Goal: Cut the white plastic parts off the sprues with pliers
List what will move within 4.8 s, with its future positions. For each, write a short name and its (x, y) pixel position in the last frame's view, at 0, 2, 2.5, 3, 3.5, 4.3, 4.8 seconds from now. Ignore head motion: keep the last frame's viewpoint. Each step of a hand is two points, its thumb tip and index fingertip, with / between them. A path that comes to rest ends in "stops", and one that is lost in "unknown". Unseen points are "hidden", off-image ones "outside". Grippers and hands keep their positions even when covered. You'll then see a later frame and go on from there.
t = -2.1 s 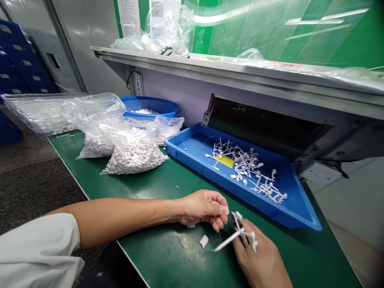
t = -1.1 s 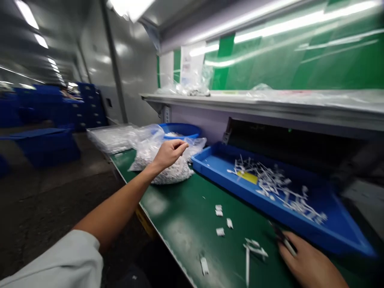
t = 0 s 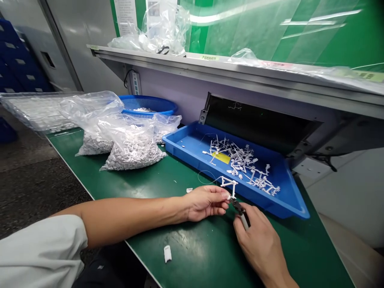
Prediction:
cutting pliers: (241, 213) hidden hidden outside (237, 215) (236, 217) (232, 219)
white plastic sprue: hidden hidden hidden hidden (226, 176) (231, 188) (227, 190)
left hand: (231, 195)/(228, 196) outside/(205, 271) (195, 168)/(190, 168) (216, 155)/(213, 154) (218, 191)/(225, 191) (218, 201)/(228, 199) (217, 205)/(227, 204)

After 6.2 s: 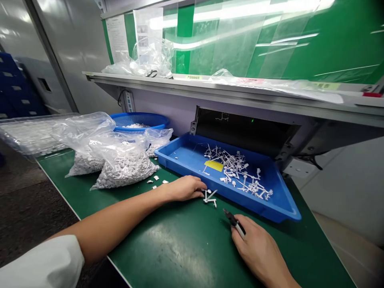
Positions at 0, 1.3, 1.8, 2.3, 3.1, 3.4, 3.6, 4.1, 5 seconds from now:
cutting pliers: (235, 223) (232, 226) (242, 216) (246, 217) (238, 220) (233, 222) (233, 222) (232, 225) hidden
white plastic sprue: (209, 198) (220, 223) (208, 234) (208, 234) (221, 191) (220, 193) (220, 193) (211, 196) hidden
left hand: (203, 196)/(206, 192) (218, 219)/(221, 212) (219, 213)/(220, 207) (130, 136)/(137, 132) (219, 199)/(218, 201) (219, 205)/(218, 206) (219, 204)/(217, 206) (222, 207)/(218, 207) (166, 128)/(164, 126)
right hand: (238, 226)/(232, 224) (229, 228)/(226, 217) (243, 221)/(241, 219) (242, 222)/(240, 213) (237, 223)/(234, 213) (231, 224)/(229, 214) (232, 224)/(228, 214) (232, 228)/(228, 232) unknown

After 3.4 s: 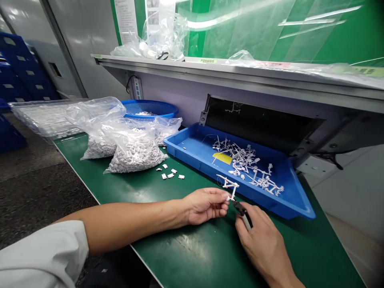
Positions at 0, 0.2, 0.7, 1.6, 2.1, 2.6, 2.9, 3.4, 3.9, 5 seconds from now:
cutting pliers: (242, 214) (242, 214) (241, 216) hidden hidden (296, 219) (239, 217) (240, 216) (238, 217) (242, 217)
white plastic sprue: (229, 185) (230, 185) (220, 187) hidden hidden hidden hidden hidden hidden hidden
white plastic sprue: hidden hidden hidden hidden hidden (228, 146) (225, 182) (224, 187) (222, 191) (233, 188)
left hand: (229, 196)/(229, 197) (229, 195)/(227, 197) (233, 198)/(228, 198) (176, 116)/(175, 114) unknown
right hand: (241, 216)/(238, 206) (241, 216)/(237, 206) (241, 219)/(236, 222) unknown

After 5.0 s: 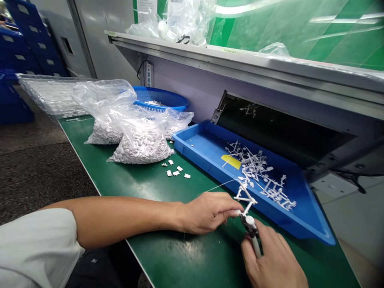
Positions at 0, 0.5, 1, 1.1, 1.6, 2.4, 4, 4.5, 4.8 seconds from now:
cutting pliers: (252, 233) (254, 229) (260, 225) (261, 224) (266, 229) (262, 237) (267, 229) (275, 226) (278, 228)
white plastic sprue: (246, 199) (240, 228) (240, 228) (240, 228) (241, 217) (262, 236) (241, 277) outside (247, 189)
left hand: (237, 215)/(246, 216) (235, 209)/(243, 208) (203, 116)/(196, 119) (220, 141)/(215, 144) (246, 215)/(246, 216) (255, 217)/(246, 211) (169, 123)/(171, 125) outside (275, 219)/(267, 217)

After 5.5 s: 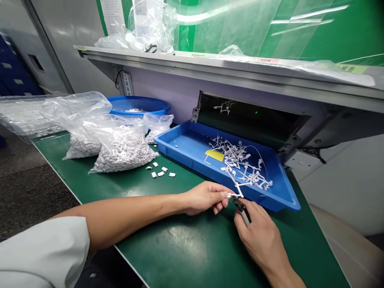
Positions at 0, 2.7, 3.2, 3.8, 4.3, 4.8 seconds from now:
cutting pliers: (241, 210) hidden (218, 200) (215, 203) stops
white plastic sprue: hidden (234, 147) (214, 176) (217, 180) (218, 183) (219, 185)
left hand: (235, 195)/(238, 197) (226, 154)/(227, 155) (198, 187)/(204, 189) (198, 190)/(205, 190) stops

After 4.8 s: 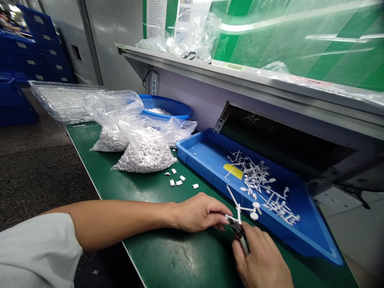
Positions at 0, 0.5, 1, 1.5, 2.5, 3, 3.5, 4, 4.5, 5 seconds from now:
cutting pliers: (239, 234) (247, 237) (275, 235) (334, 249) (260, 243) (261, 234) (261, 234) (265, 236) (258, 237) (257, 239)
white plastic sprue: (241, 209) (243, 215) (243, 215) (240, 222) (253, 245) (228, 263) (228, 263) (260, 253) (243, 201) (245, 203)
left hand: (228, 221)/(235, 221) (213, 219)/(218, 215) (225, 203)/(230, 199) (248, 208)/(242, 206) (256, 221)/(244, 219) (249, 200)/(239, 198) (182, 134)/(182, 138) (265, 253)/(265, 253) (253, 217)/(246, 216) (255, 219)/(246, 219)
right hand: (238, 239)/(238, 228) (243, 237)/(241, 239) (275, 238)/(270, 237) (319, 246)/(320, 233) (253, 243)/(252, 230) (262, 238)/(260, 234) (258, 239)/(257, 229) (264, 241)/(261, 238) (256, 239)/(252, 229) (255, 240)/(250, 229)

